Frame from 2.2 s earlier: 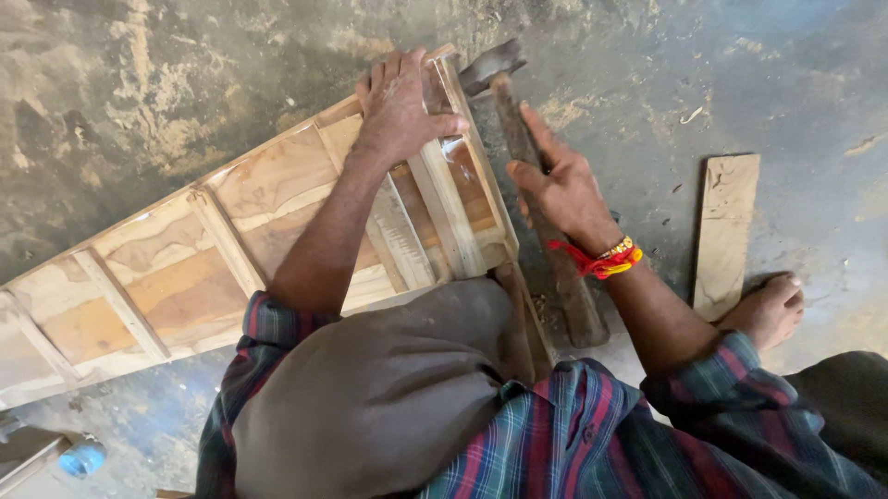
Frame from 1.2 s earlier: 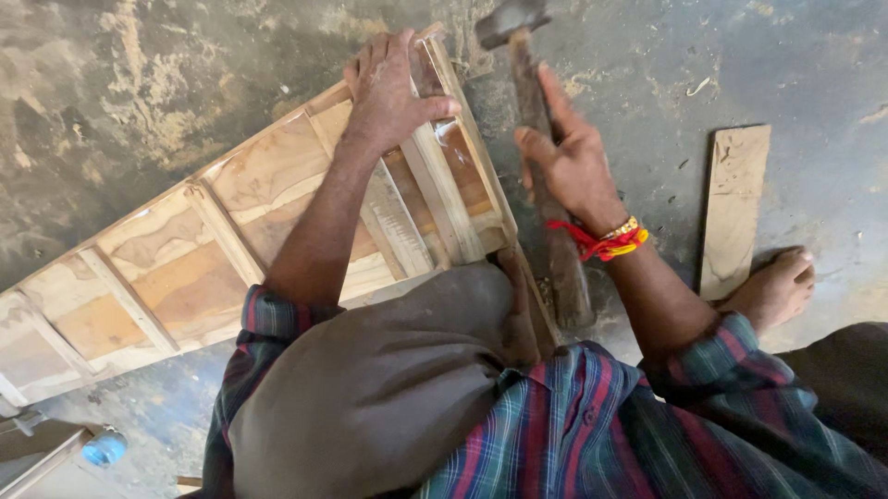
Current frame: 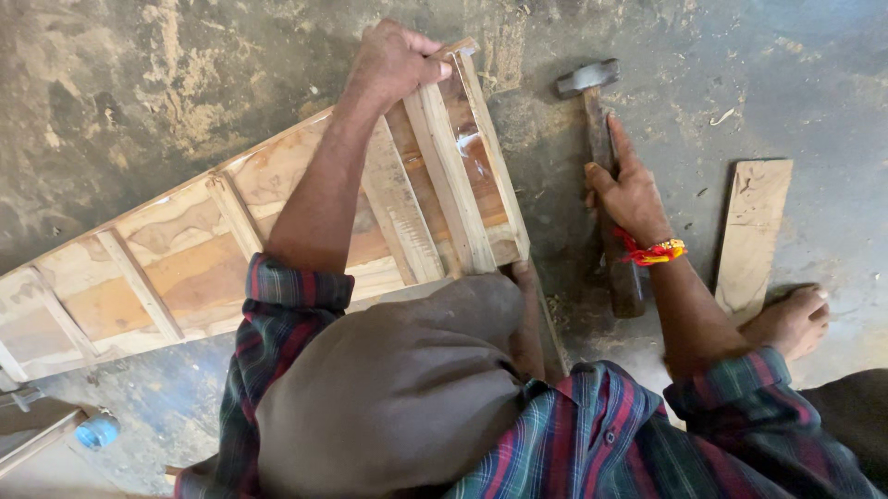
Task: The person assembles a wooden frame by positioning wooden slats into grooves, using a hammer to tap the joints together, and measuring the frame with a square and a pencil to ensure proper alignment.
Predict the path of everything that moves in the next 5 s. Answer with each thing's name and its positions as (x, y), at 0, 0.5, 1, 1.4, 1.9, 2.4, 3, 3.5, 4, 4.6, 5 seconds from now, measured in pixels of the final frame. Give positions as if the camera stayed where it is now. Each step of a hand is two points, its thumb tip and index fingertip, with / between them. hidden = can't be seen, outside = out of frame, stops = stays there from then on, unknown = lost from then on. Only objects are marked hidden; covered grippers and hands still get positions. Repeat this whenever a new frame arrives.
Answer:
hammer with wooden handle: (608, 180) (604, 183) (599, 178) (600, 180) (589, 173) (592, 174) (577, 166) (552, 190) (566, 171) (539, 147) (615, 163)
left hand: (444, 72)/(437, 53) (476, 110)/(451, 70) (498, 156)/(468, 130) (504, 198)/(486, 160) (506, 219)/(489, 178) (508, 240)/(496, 201) (527, 273)/(509, 208) (511, 241)/(507, 202) (519, 255)/(510, 216) (516, 257)/(510, 226) (518, 235)/(503, 193)
right hand: (590, 170)/(615, 117) (590, 171)/(611, 120) (586, 167)/(622, 120) (583, 167)/(601, 136) (574, 164)/(594, 132) (577, 163)/(593, 135) (579, 184)/(585, 119) (564, 214)/(532, 166) (564, 194)/(546, 127) (538, 166)/(516, 101) (590, 157)/(612, 80)

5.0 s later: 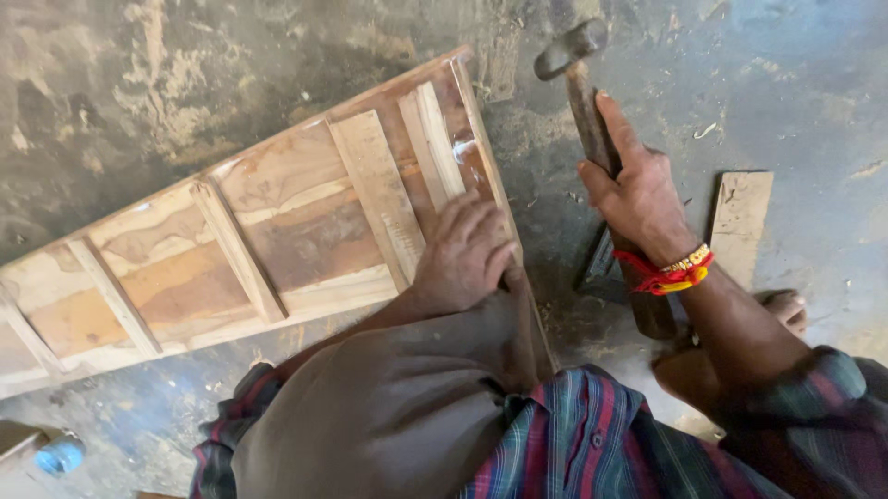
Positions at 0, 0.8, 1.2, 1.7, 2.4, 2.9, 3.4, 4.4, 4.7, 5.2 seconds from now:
hammer with wooden handle: (610, 173) (644, 178) stops
left hand: (514, 244)/(499, 203) (504, 176)/(471, 109) (520, 210)/(481, 143) (514, 216)/(465, 153) (443, 183)/(399, 147) (429, 181)/(392, 150) (431, 182)/(393, 151) (454, 182)/(412, 146) (436, 144)/(405, 111) (438, 149)/(399, 113)
right hand: (585, 167)/(607, 93) (628, 170)/(657, 118) (630, 164)/(662, 116) (634, 166)/(663, 125) (479, 171)/(459, 130) (473, 183)/(453, 143) (496, 178)/(464, 162) (469, 109)/(468, 75) (482, 68)/(468, 67) (477, 79)/(462, 70)

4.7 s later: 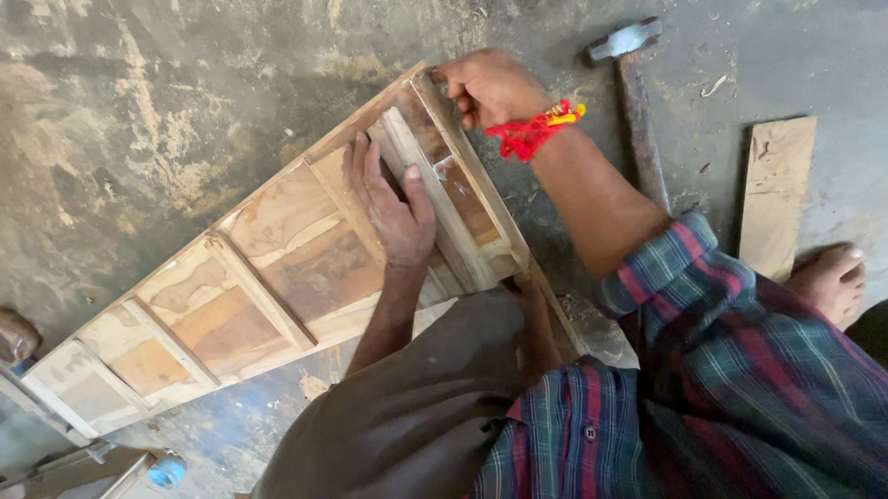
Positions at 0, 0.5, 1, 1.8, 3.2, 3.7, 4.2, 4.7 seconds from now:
left hand: (410, 173)/(371, 149) (412, 178)/(365, 152) (407, 177)/(368, 151) (408, 177)/(366, 152) (393, 180)/(354, 160) (391, 179)/(353, 157) (378, 185)/(344, 163) (383, 180)/(354, 161)
right hand: (447, 79)/(433, 79) (443, 92)/(426, 84) (455, 94)/(440, 69) (447, 105)/(432, 103) (445, 121)/(416, 67) (444, 138)/(412, 92) (456, 149)/(423, 90) (446, 149)/(404, 96)

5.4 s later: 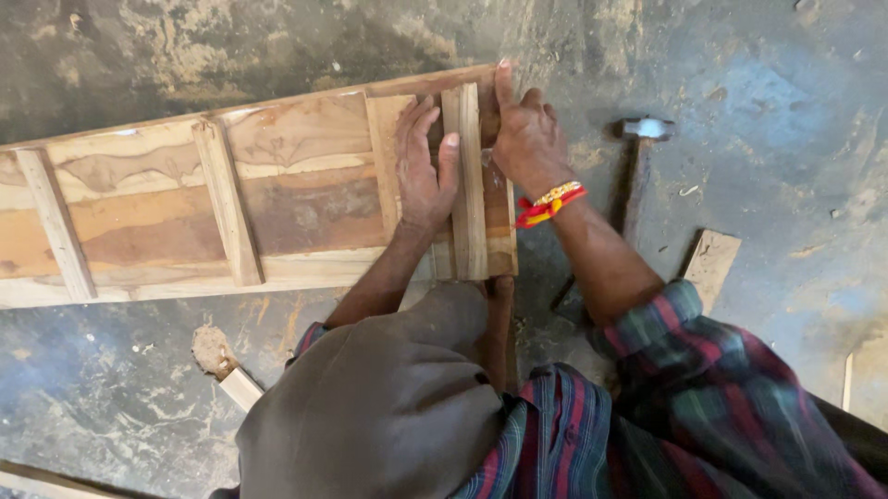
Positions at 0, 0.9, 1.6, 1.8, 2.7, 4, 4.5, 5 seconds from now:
hammer with wooden handle: (633, 215) (633, 215) (633, 215) (633, 215) (635, 218) (618, 244) (567, 212) (558, 210)
long wooden frame with cross slats: (253, 197) (253, 197) (253, 197) (253, 197) (253, 191) (270, 189) (257, 197) (253, 189)
left hand: (452, 139)/(434, 111) (449, 138)/(433, 110) (450, 141)/(433, 114) (454, 138)/(439, 109) (490, 63)/(479, 44) (500, 85)/(496, 83) (494, 90)/(487, 87) (490, 84)/(483, 81)
right hand: (500, 144)/(508, 71) (495, 160)/(503, 83) (490, 156)/(504, 88) (494, 211)/(487, 165) (618, 211)/(639, 196) (617, 209)/(630, 204) (550, 221)/(574, 166) (558, 224)/(558, 169)

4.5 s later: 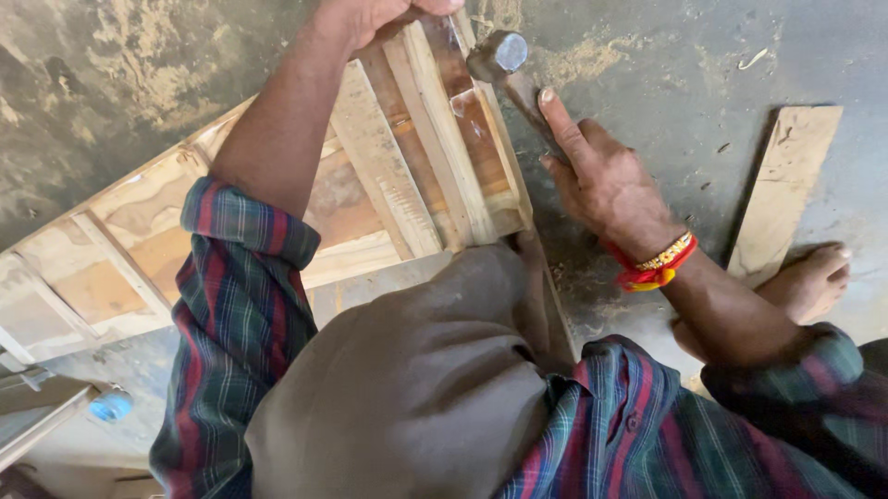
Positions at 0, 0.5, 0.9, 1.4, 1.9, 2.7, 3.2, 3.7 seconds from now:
hammer with wooden handle: (569, 150) (556, 150) (574, 161) (571, 196) (605, 176) (552, 167) (621, 150) (707, 127)
left hand: (453, 15)/(450, 12) (453, 6)/(447, 4) (455, 9)/(450, 5) (464, 5)/(457, 14) (454, 0)/outside outside/(437, 14) unknown
right hand: (550, 166)/(560, 94) (559, 168)/(541, 103) (565, 178)/(560, 107) (565, 198)/(528, 136) (579, 163)/(606, 78) (528, 142)/(556, 62) (587, 129)/(610, 50) (693, 102)/(724, 44)

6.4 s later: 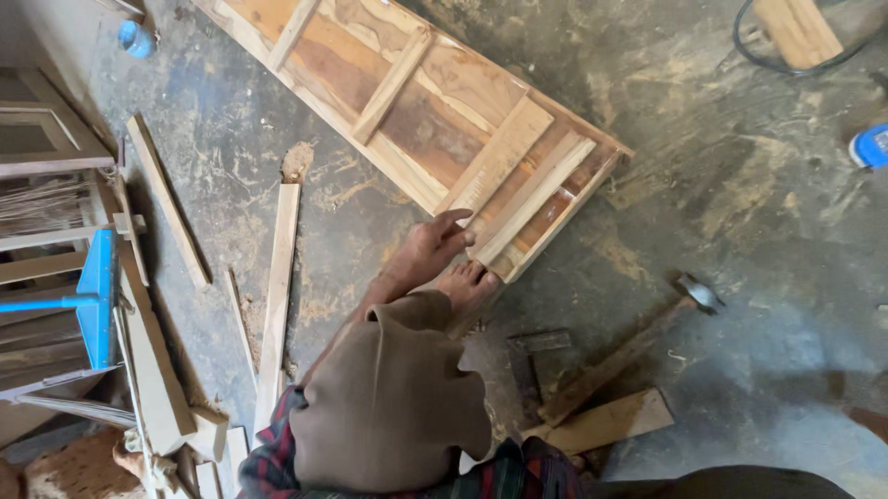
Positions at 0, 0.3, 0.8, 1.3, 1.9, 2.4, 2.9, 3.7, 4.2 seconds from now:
long wooden frame with cross slats: (409, 94) (409, 94) (409, 94) (409, 94) (409, 94) (398, 136) (380, 116) (538, 148) hidden
left hand: (470, 239)/(470, 215) (449, 278)/(447, 245) (344, 273)/(355, 284) (319, 283)/(299, 255) (388, 259)/(391, 246) (438, 188)/(443, 195) (437, 175)/(435, 173) (602, 121)/(589, 124) unknown
right hand: (822, 388)/(864, 359) (844, 411)/outside (852, 431)/outside (853, 431)/outside (841, 391)/(882, 371) (808, 463)/(858, 446) outside/(846, 490) (713, 429)/(768, 395) (700, 400)/(747, 366)

